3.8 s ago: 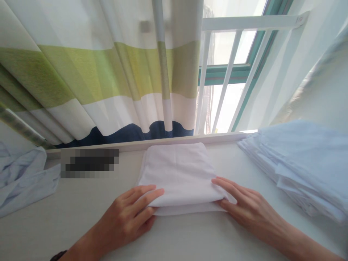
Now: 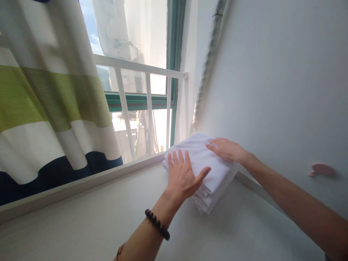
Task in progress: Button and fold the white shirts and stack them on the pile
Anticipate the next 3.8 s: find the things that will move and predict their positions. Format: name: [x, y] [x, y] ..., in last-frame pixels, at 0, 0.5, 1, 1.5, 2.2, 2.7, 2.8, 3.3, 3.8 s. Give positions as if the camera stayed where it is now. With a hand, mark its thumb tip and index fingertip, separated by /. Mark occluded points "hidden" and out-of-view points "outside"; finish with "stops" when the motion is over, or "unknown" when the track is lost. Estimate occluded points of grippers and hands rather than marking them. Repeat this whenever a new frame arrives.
folded white shirt: [200, 158] [199, 166] [199, 163] [204, 158] stops
left hand: [207, 169]/[185, 152] [207, 184]/[184, 161] [192, 168]/[179, 153] [129, 238]/[135, 208] outside unknown
right hand: [206, 145]/[208, 142] [195, 151]/[194, 143] [205, 156]/[203, 146] [180, 202]/[177, 179] [87, 257]/[74, 255] outside outside outside outside

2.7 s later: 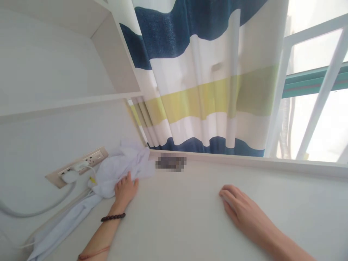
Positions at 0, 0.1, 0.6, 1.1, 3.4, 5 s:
loose white shirt: [117, 173] [117, 175] [132, 176] [139, 184] [259, 220] [204, 179]
left hand: [136, 179]/[131, 174] [134, 180]/[134, 179] [157, 178]/[158, 171] [157, 184]/[158, 186] unknown
right hand: [227, 201]/[220, 199] [227, 201]/[221, 200] [225, 203]/[219, 199] [226, 202]/[220, 196] [287, 170]/[285, 148] [246, 198]/[247, 190]

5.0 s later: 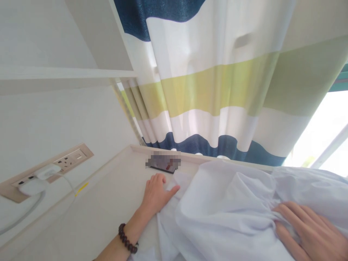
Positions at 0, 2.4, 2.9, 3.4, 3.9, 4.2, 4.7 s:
loose white shirt: [228, 210] [343, 222] [280, 228] outside outside outside [285, 257]
left hand: [178, 186]/[169, 185] [231, 148]/[228, 145] [276, 210]/[258, 180] unknown

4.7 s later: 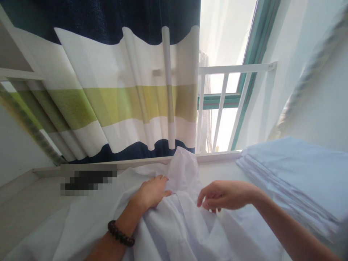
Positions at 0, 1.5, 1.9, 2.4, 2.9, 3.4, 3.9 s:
loose white shirt: [174, 214] [183, 212] [186, 210] [188, 217] [190, 214] [193, 207] [189, 213]
left hand: [173, 189]/[169, 181] [160, 175]/[154, 173] [151, 164]/[141, 173] [171, 190]/[161, 194] [157, 171]/[149, 168] [146, 161]/[151, 151] [160, 160]/[160, 161]
right hand: [204, 208]/[200, 211] [202, 187]/[191, 174] [223, 166]/[222, 169] [207, 202]/[201, 198] [207, 184]/[203, 164] [213, 147]/[220, 160] [203, 205]/[200, 193]

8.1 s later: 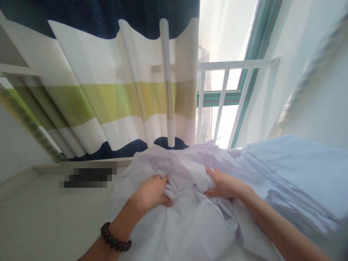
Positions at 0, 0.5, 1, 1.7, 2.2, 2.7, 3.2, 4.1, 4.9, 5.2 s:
loose white shirt: [185, 207] [183, 204] [178, 181] [182, 176] [182, 204] [186, 206] [186, 216] [181, 212] [179, 208] [177, 206]
left hand: [170, 203]/[168, 186] [157, 176]/[154, 172] [168, 149]/[163, 132] [125, 189]/[133, 190] [152, 254]/[150, 258] [187, 244]/[188, 207] [187, 209]/[185, 188] [172, 195]/[177, 190] [169, 177]/[171, 168] [168, 164]/[166, 154]
right hand: [211, 197]/[205, 170] [206, 175]/[206, 169] [204, 149]/[206, 132] [243, 165]/[232, 160] [230, 236]/[227, 243] [214, 209]/[209, 187] [205, 191]/[202, 177] [212, 177]/[216, 181] [202, 146]/[202, 138] [196, 174]/[197, 162]

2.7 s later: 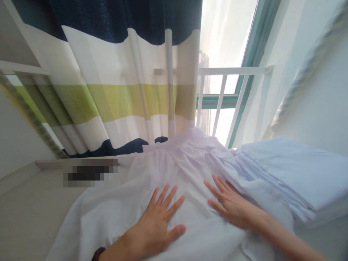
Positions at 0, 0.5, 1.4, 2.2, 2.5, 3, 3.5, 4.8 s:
loose white shirt: [185, 199] [184, 208] [179, 204] [178, 201] [175, 201] [175, 192] [171, 191] [168, 196]
left hand: [185, 231]/[187, 200] [186, 201]/[184, 183] [172, 190]/[176, 185] [169, 173]/[171, 165] [168, 161]/[167, 152] [166, 160]/[164, 151] [140, 152]/[137, 154] [164, 170]/[165, 167]
right hand: [210, 202]/[206, 183] [202, 186]/[200, 174] [209, 174]/[213, 178] [200, 145]/[200, 138] [194, 171]/[195, 160] [195, 171]/[194, 162] [197, 167]/[196, 160] [177, 177]/[176, 170]

